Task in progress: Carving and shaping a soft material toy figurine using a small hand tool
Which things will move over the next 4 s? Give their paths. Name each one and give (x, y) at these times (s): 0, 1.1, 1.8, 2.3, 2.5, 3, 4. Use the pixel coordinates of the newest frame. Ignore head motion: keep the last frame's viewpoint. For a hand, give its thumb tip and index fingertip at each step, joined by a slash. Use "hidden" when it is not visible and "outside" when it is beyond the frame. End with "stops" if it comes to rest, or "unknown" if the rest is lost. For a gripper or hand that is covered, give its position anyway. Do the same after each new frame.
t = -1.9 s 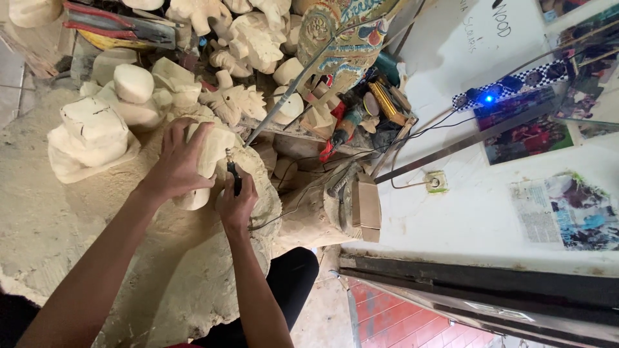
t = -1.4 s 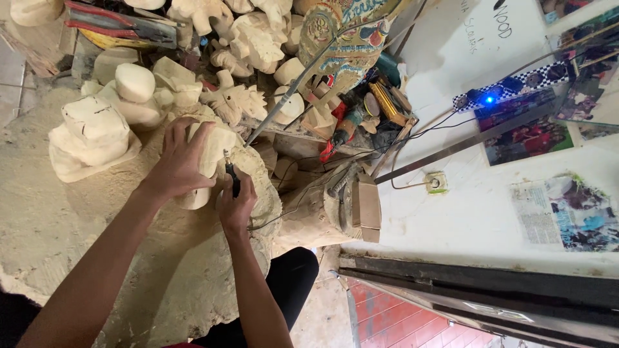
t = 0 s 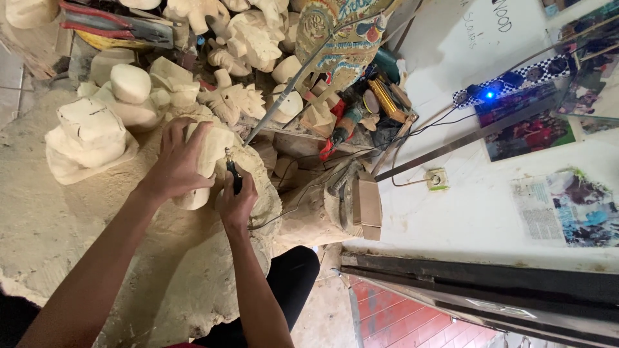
left hand: (211, 181)/(210, 127) (208, 181)/(208, 126) (201, 189)/(213, 137) stops

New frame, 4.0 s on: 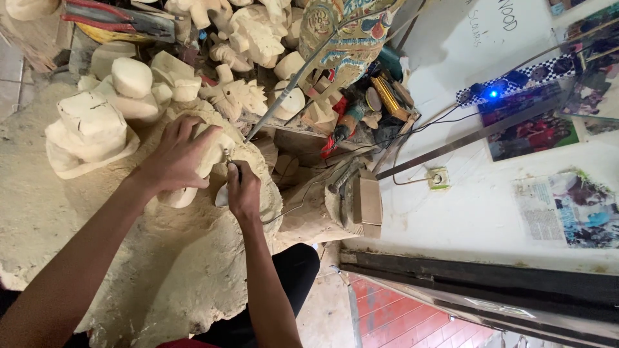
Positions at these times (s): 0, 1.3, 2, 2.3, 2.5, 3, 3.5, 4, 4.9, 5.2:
right hand: (232, 165)/(226, 168) (227, 165)/(222, 169) (220, 170)/(217, 171) (220, 171)/(217, 172) (220, 171)/(217, 172) (232, 163)/(229, 163) (238, 161)/(235, 157) (221, 173)/(222, 168) (229, 166)/(228, 162) (236, 162)/(237, 158)

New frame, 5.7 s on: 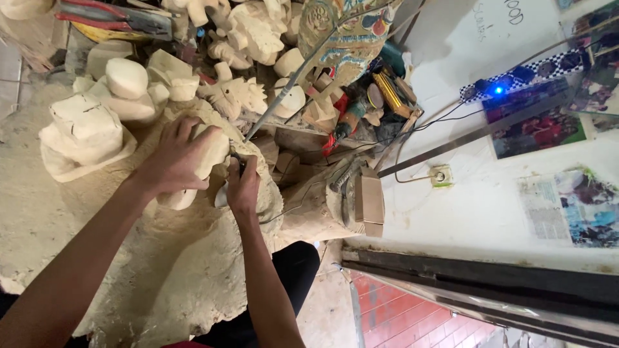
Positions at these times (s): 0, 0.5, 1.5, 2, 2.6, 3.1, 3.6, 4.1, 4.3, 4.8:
right hand: (234, 158)/(237, 165) (229, 160)/(232, 167) (235, 160)/(236, 159) (236, 159)/(237, 158) (235, 162)/(236, 158) (226, 165)/(230, 163) (236, 161)/(238, 157) (225, 169)/(228, 162) (226, 167)/(229, 162) (236, 160)/(238, 156)

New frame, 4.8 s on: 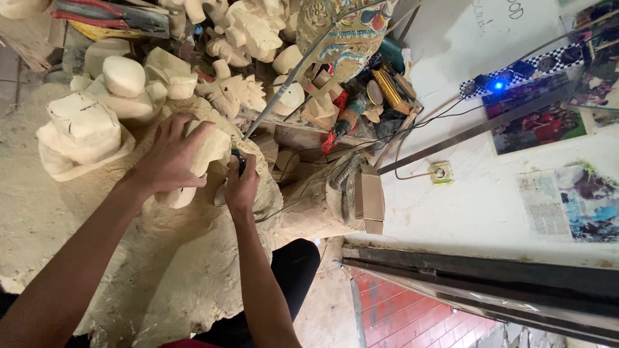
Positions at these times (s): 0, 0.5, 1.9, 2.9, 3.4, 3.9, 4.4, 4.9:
black corded rotary carving tool: (241, 166) (229, 173) (244, 169) stops
right hand: (235, 158)/(237, 154) (218, 168)/(223, 166) (239, 160)/(239, 160) stops

